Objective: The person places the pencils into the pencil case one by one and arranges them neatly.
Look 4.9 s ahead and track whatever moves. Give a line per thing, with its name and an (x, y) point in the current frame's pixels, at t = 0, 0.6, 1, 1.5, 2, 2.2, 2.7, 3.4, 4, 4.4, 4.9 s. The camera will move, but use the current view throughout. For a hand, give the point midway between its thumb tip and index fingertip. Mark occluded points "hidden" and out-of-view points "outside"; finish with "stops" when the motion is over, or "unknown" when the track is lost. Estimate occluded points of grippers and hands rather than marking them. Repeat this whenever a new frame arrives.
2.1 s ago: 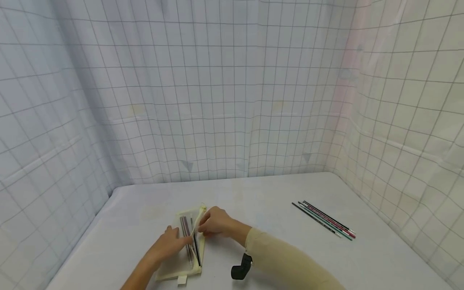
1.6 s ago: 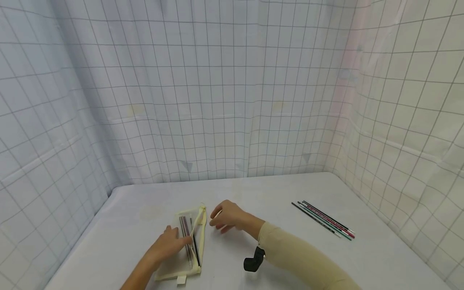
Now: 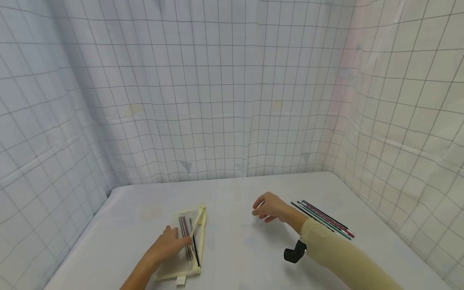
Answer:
dark green pencil with white end: (310, 215) (310, 215) (310, 215) (310, 215) (310, 215) (315, 219) (315, 219) (300, 213) (273, 217) (256, 218) (249, 221)
right hand: (246, 210) (257, 210) (265, 209) (277, 207) (295, 210) (298, 212) (300, 214) (285, 208) (258, 208) (242, 210) (235, 213)

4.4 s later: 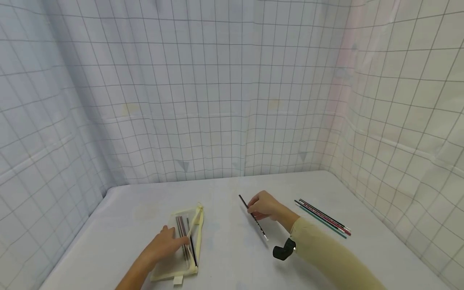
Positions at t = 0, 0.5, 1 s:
dark green pencil with white end: (254, 217) (246, 220) (231, 227)
right hand: (240, 209) (232, 212) (217, 219)

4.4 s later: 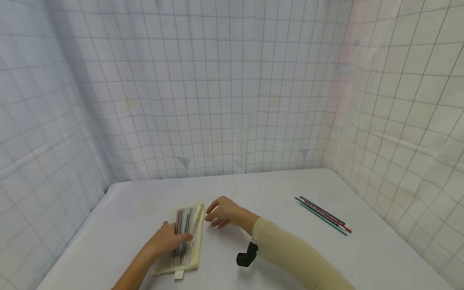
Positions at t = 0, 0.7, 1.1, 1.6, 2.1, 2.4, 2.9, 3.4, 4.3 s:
right hand: (199, 216) (209, 213) (219, 208) (230, 206) (249, 203) (266, 202) (295, 203) (303, 212) (294, 206)

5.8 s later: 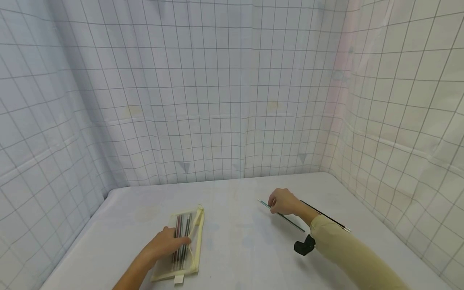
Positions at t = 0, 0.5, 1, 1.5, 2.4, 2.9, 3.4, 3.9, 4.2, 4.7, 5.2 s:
teal pencil: (281, 215) (262, 219) (237, 227) (211, 237) (189, 237) (185, 238) hidden hidden hidden hidden hidden
right hand: (263, 210) (243, 214) (220, 220) (197, 227) (183, 228) (192, 224) (200, 219) (211, 216) (222, 213) (240, 210) (263, 210)

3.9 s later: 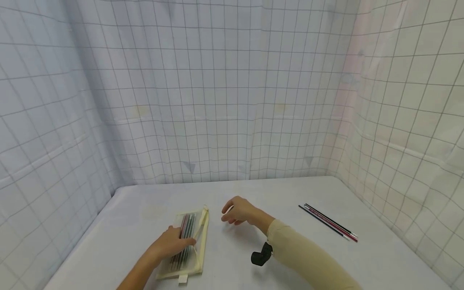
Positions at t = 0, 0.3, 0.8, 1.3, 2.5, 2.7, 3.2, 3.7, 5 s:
dark pencil with silver end: (324, 223) (324, 223) (324, 223) hidden (323, 222) (324, 222) (321, 219) (311, 214) (276, 215)
right hand: (215, 216) (226, 214) (245, 212) (268, 212) (307, 217) (307, 217) (306, 215) (297, 209) (264, 206)

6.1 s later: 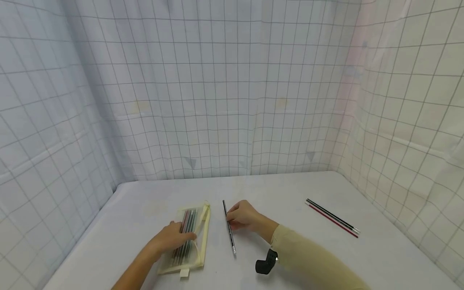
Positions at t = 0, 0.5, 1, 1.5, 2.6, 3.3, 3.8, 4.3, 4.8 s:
dark pencil with silver end: (229, 229) (211, 237) (195, 233) (192, 233) hidden hidden hidden hidden hidden
right hand: (219, 218) (199, 224) (189, 225) (195, 221) (228, 210) (246, 208) (267, 203) (288, 202) (308, 205)

